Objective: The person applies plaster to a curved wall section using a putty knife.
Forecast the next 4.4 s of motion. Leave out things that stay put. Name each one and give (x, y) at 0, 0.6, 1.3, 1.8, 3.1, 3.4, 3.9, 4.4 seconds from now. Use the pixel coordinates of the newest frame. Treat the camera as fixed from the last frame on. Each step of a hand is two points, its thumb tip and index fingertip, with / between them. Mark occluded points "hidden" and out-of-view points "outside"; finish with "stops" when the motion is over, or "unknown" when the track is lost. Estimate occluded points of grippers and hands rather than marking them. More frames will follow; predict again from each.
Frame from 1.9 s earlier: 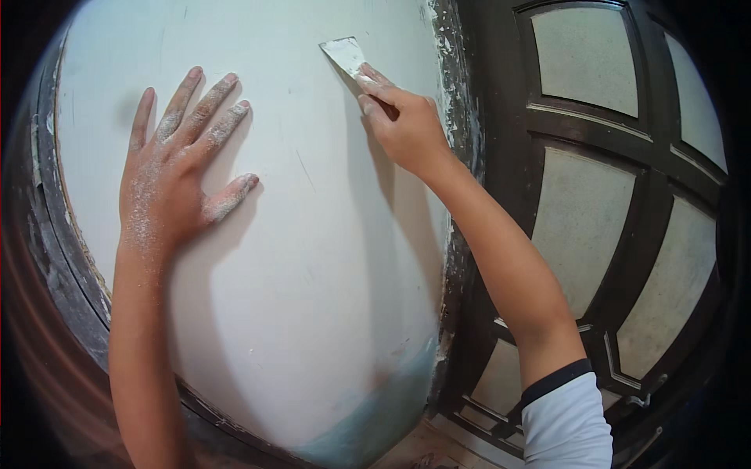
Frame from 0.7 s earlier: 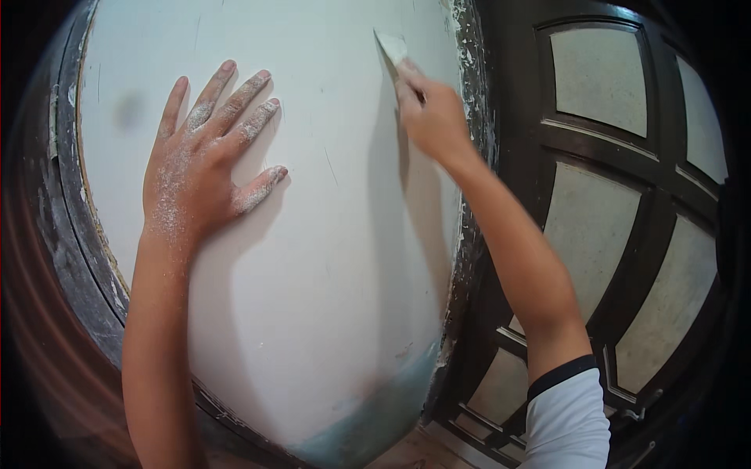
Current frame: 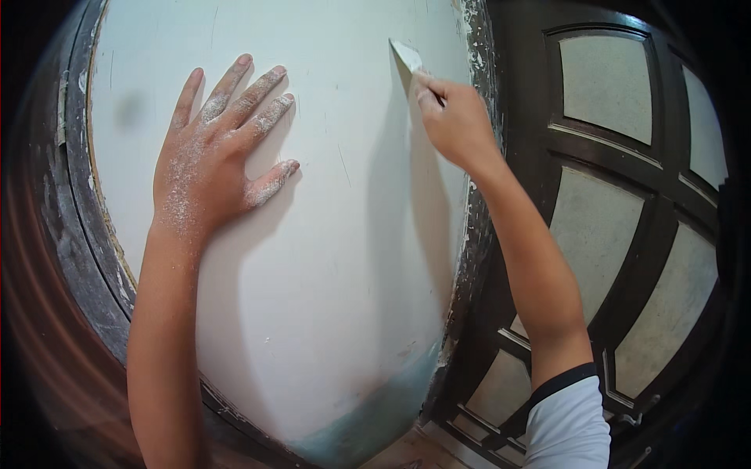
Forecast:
plaster-covered metal putty knife: (415, 68) (417, 44) (413, 51) (383, 89) (274, 65) (259, 89) (193, 201) (217, 248)
left hand: (279, 161)/(287, 100) (278, 159)/(284, 100) (273, 157)/(281, 103) (267, 141)/(271, 93) (189, 112)/(197, 66) (194, 140)/(192, 95) (188, 225)/(188, 189) (240, 287)/(212, 245)
right hand: (424, 84)/(419, 73) (414, 63)/(414, 52) (411, 74)/(408, 62) (385, 133)/(380, 109) (301, 132)/(288, 97) (298, 153)/(273, 112) (257, 271)/(219, 217) (323, 119)/(304, 85)

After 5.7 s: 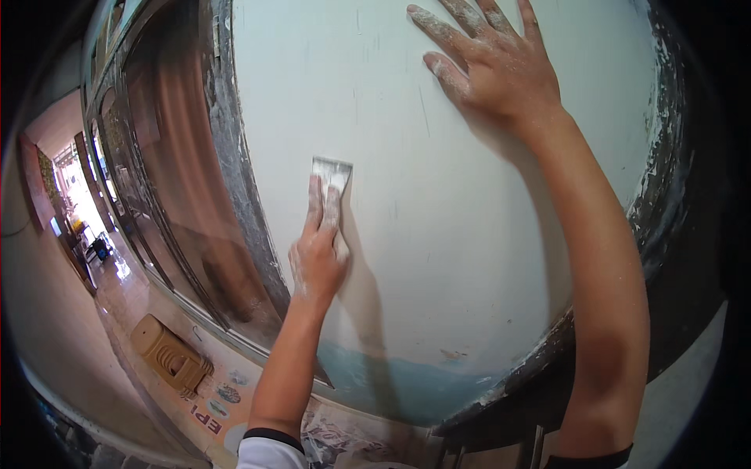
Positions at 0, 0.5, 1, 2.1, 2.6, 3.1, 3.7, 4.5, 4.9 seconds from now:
plaster-covered metal putty knife: (329, 185) (349, 206) (363, 201) (362, 226) (361, 235) (346, 270) (341, 249) (315, 193) (308, 149)
left hand: (328, 234)/(334, 188) (347, 262)/(351, 211) (351, 255)/(362, 214) (353, 262)/(366, 225) (353, 271)/(364, 235) (339, 299)/(347, 272) (334, 289)/(342, 260) (315, 228)/(322, 201) (305, 194)/(315, 161)
right hand: (439, 53)/(422, 5) (443, 61)/(432, 14) (435, 51)/(408, 11) (418, 52)/(410, 2) (423, 50)/(419, 0) (435, 52)/(429, 3) (376, 118)/(348, 79) (376, 109)/(353, 72) (387, 94)/(369, 46)

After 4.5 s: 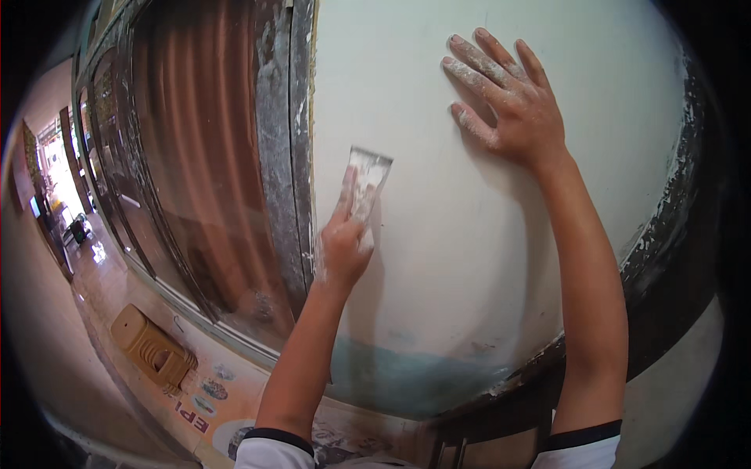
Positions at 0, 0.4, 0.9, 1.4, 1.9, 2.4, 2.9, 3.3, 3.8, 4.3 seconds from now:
plaster-covered metal putty knife: (365, 179) (364, 131) (352, 70) (334, 40) (322, 24) outside outside outside outside outside
left hand: (361, 218)/(372, 189) (356, 180)/(372, 145) (346, 112)/(364, 66) (328, 87)/(344, 42) (313, 59)/(328, 25) (312, 24)/outside (326, 12)/outside outside outside outside
right hand: (460, 104)/(445, 62) (472, 92)/(464, 42) (510, 67)/(504, 22) (509, 65)/(504, 21) (501, 64)/(497, 23) (507, 71)/(503, 27) outside outside outside outside

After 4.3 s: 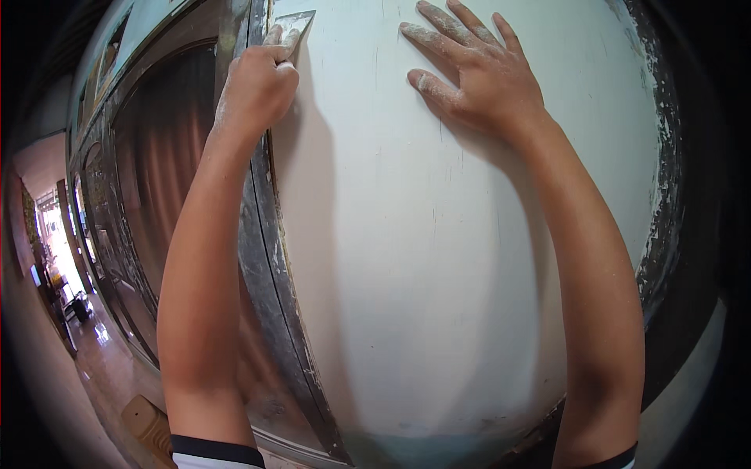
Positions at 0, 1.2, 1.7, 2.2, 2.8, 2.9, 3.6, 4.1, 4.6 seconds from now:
plaster-covered metal putty knife: (287, 30) (290, 9) (295, 0) (302, 4) (308, 9) outside (313, 10) (318, 9) (323, 1)
left hand: (279, 61)/(286, 45) (284, 35)/(285, 36) (280, 27)/(280, 26) (290, 35)/(293, 34) (297, 35)/(300, 32) (302, 24)/(302, 23) (305, 47)/(305, 38) (315, 44)/(313, 35) (321, 34)/(319, 31)
right hand: (420, 75)/(418, 25) (420, 74)/(417, 24) (420, 74)/(416, 25) (422, 73)/(422, 20) (478, 75)/(480, 25) stops

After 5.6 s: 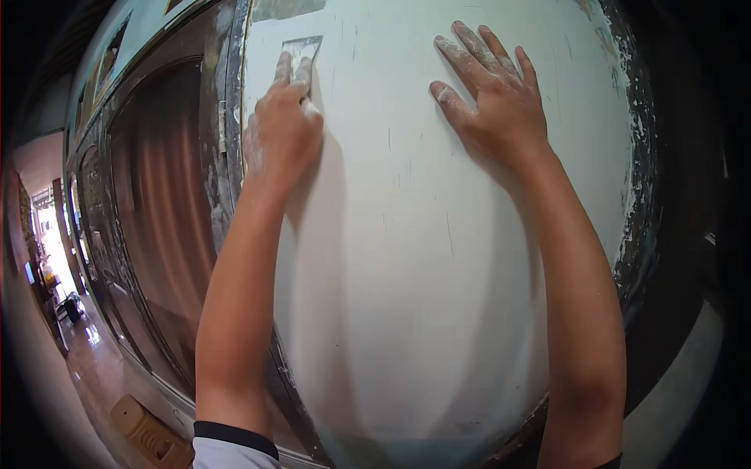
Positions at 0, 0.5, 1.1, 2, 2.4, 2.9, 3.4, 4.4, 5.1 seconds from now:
plaster-covered metal putty knife: (298, 57) (277, 83) (268, 64) (262, 39) (264, 53) (261, 35) (260, 35) (262, 33) (269, 29)
left hand: (300, 101)/(305, 86) (271, 134)/(280, 104) (265, 102)/(271, 85) (256, 77)/(261, 72) (258, 90)/(265, 78) (250, 72)/(259, 65) (249, 68)/(256, 69) (251, 62)/(257, 59) (259, 56)/(263, 54)
right hand: (443, 86)/(443, 43) (449, 86)/(448, 44) (447, 87)/(442, 41) (392, 78)/(402, 27) (391, 82)/(405, 33) (392, 80)/(398, 33) (394, 79)/(399, 33) (394, 81)/(401, 36) (425, 99)/(418, 56)

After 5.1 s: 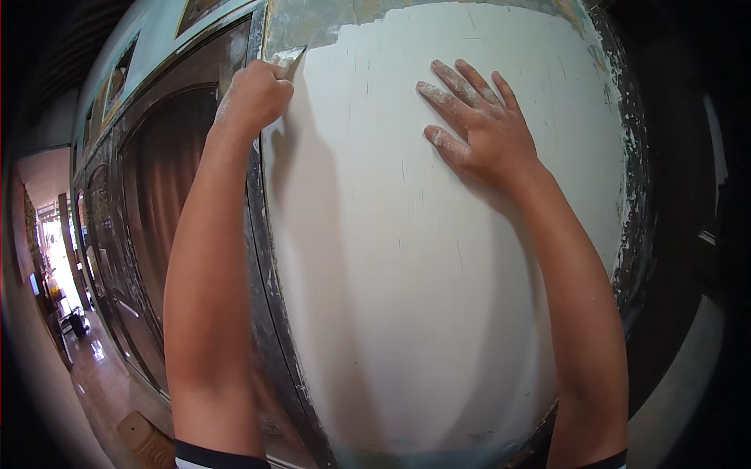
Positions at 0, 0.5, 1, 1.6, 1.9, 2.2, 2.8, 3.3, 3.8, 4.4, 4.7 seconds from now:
plaster-covered metal putty knife: (284, 60) (295, 63) (300, 59) (310, 54) (312, 56) (315, 52) (318, 42) (321, 39) (321, 50) (323, 39) (318, 39)
left hand: (275, 87)/(278, 84) (283, 88)/(285, 89) (289, 85)/(292, 83) (302, 82)/(301, 83) (302, 78)/(301, 80) (303, 74)/(302, 78) (310, 65)/(305, 67) (308, 60)/(305, 69) (308, 78)/(307, 83) (311, 62)/(310, 68) (306, 63)/(305, 73)

